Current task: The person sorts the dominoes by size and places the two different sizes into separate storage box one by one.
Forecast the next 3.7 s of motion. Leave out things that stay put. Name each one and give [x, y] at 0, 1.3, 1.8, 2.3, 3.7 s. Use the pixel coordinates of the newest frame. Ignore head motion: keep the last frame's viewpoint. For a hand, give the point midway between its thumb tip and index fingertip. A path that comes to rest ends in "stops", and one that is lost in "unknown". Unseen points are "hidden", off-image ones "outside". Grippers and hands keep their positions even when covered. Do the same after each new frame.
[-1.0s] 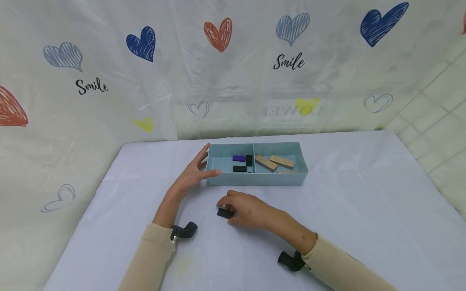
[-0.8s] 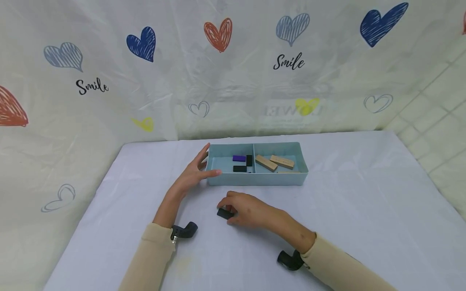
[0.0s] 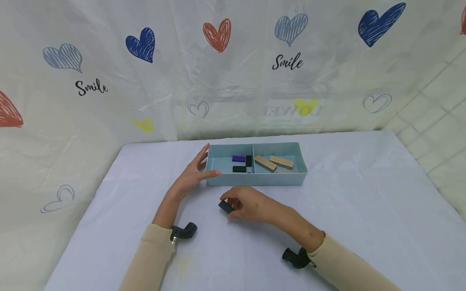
small black domino: [226, 207] [228, 187] [230, 175] [233, 165] [239, 154]
right hand: [230, 211] [230, 191] [233, 179] [237, 169] [242, 157]

